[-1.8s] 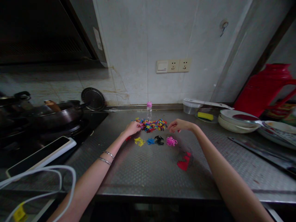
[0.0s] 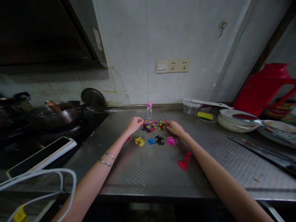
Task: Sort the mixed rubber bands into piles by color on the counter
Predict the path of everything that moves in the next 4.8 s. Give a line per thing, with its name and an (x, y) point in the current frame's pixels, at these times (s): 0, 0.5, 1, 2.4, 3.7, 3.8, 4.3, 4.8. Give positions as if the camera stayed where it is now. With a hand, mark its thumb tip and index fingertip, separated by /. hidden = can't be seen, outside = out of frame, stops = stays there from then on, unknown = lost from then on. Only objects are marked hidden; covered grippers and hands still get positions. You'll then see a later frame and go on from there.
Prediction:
left hand: (144, 121)/(145, 122) (144, 129)/(144, 128) (142, 129)/(143, 129) (144, 129)/(145, 130) (143, 130)/(144, 129) (143, 129)/(144, 129) (142, 128)/(143, 129) (130, 131)/(130, 132)
right hand: (167, 127)/(165, 124) (165, 133)/(161, 131) (168, 126)/(165, 126) (165, 129)/(162, 128) (163, 130)/(160, 132) (163, 130)/(160, 132) (165, 129)/(161, 128) (165, 128)/(162, 128)

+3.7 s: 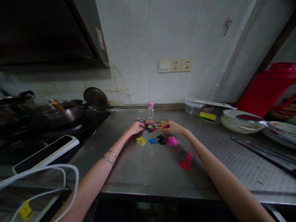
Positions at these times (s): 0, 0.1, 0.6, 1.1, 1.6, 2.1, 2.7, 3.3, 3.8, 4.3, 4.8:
left hand: (144, 129)/(145, 129) (144, 129)/(145, 129) (144, 128)/(144, 128) (131, 131)/(131, 131) (130, 126)/(130, 127) (144, 125)/(143, 126) (150, 133)/(149, 132) (148, 130)/(148, 131) (157, 135)/(158, 136) (156, 132)/(156, 133) (152, 129)/(153, 130)
right hand: (164, 130)/(162, 132) (165, 130)/(162, 132) (167, 129)/(163, 128) (167, 128)/(164, 128) (165, 127)/(164, 126) (165, 128)/(162, 126) (165, 127)/(162, 125) (165, 129)/(162, 129) (165, 127)/(163, 127) (165, 129)/(162, 128) (169, 127)/(166, 126)

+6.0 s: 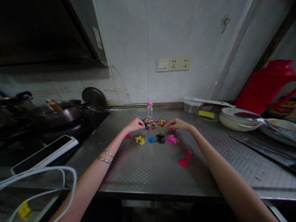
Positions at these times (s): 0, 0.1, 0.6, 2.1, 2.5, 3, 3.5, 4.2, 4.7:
red rubber band: hidden hidden (148, 126) (134, 129) (127, 134) hidden hidden hidden hidden
left hand: (145, 128)/(145, 129) (143, 127)/(143, 128) (147, 126)/(147, 127) (132, 129)/(132, 130) (126, 132)/(128, 132) (138, 126)/(138, 127) (138, 123)/(138, 124) (151, 129)/(152, 129) (145, 123)/(146, 125)
right hand: (169, 129)/(166, 129) (168, 128)/(165, 128) (156, 130)/(152, 124) (165, 122)/(162, 121) (167, 126)/(165, 125) (166, 126)/(163, 124) (162, 122)/(158, 120) (155, 127)/(151, 122) (151, 130)/(145, 126)

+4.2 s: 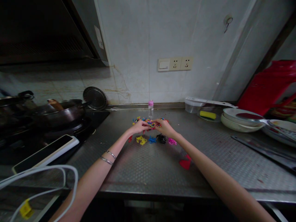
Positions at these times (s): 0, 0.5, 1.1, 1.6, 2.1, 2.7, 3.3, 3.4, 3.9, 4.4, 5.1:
black rubber band: hidden (147, 124) (159, 130) hidden hidden hidden hidden hidden hidden hidden hidden
left hand: (152, 129)/(153, 129) (146, 123)/(147, 125) (158, 131)/(159, 131) (158, 129)/(159, 126) (149, 124)/(151, 123) (147, 125)/(148, 124) (155, 126)/(156, 126) (154, 126)/(155, 126) (149, 125)/(150, 126) (149, 126)/(150, 126) (154, 128)/(154, 129)
right hand: (156, 127)/(152, 122) (152, 130)/(146, 126) (163, 119)/(160, 116) (165, 126)/(163, 124) (164, 126)/(162, 126) (165, 122)/(164, 123) (156, 126)/(154, 127) (157, 126)/(156, 127) (163, 125)/(162, 126) (165, 130)/(163, 131) (155, 130)/(154, 131)

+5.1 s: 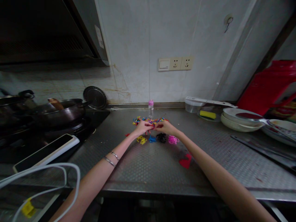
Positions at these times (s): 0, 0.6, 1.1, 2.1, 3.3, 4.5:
pink rubber band: (155, 127) (157, 126) (173, 136) hidden hidden hidden
red rubber band: hidden hidden hidden (154, 127) (126, 135) (123, 144)
left hand: (154, 128)/(154, 128) (151, 125)/(151, 125) (146, 125)/(146, 124) (155, 127)/(156, 127) (126, 135)/(125, 135) (134, 124)/(133, 126)
right hand: (155, 129)/(154, 130) (158, 127)/(158, 129) (175, 137)/(175, 136) (157, 126)/(156, 127) (164, 128)/(162, 127) (159, 125)/(158, 126)

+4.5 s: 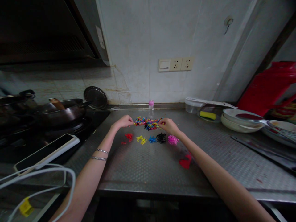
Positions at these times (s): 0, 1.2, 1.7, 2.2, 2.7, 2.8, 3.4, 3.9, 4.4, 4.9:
red rubber band: hidden hidden hidden hidden hidden hidden hidden hidden (152, 126) (129, 130)
left hand: (134, 124)/(133, 126) (148, 128)/(147, 129) (148, 128)/(147, 128) (146, 128)/(147, 128) (146, 128)/(147, 129) (146, 128)/(147, 129) (147, 126)/(148, 128) (152, 131)/(153, 132) (152, 127)/(153, 128) (131, 126)/(131, 129)
right hand: (159, 125)/(158, 126) (168, 122)/(167, 122) (168, 125)/(167, 125) (167, 126)/(166, 126) (167, 126)/(165, 126) (167, 126)/(165, 127) (165, 126)/(165, 126) (165, 123)/(165, 124) (154, 128)/(153, 129) (166, 126)/(164, 125)

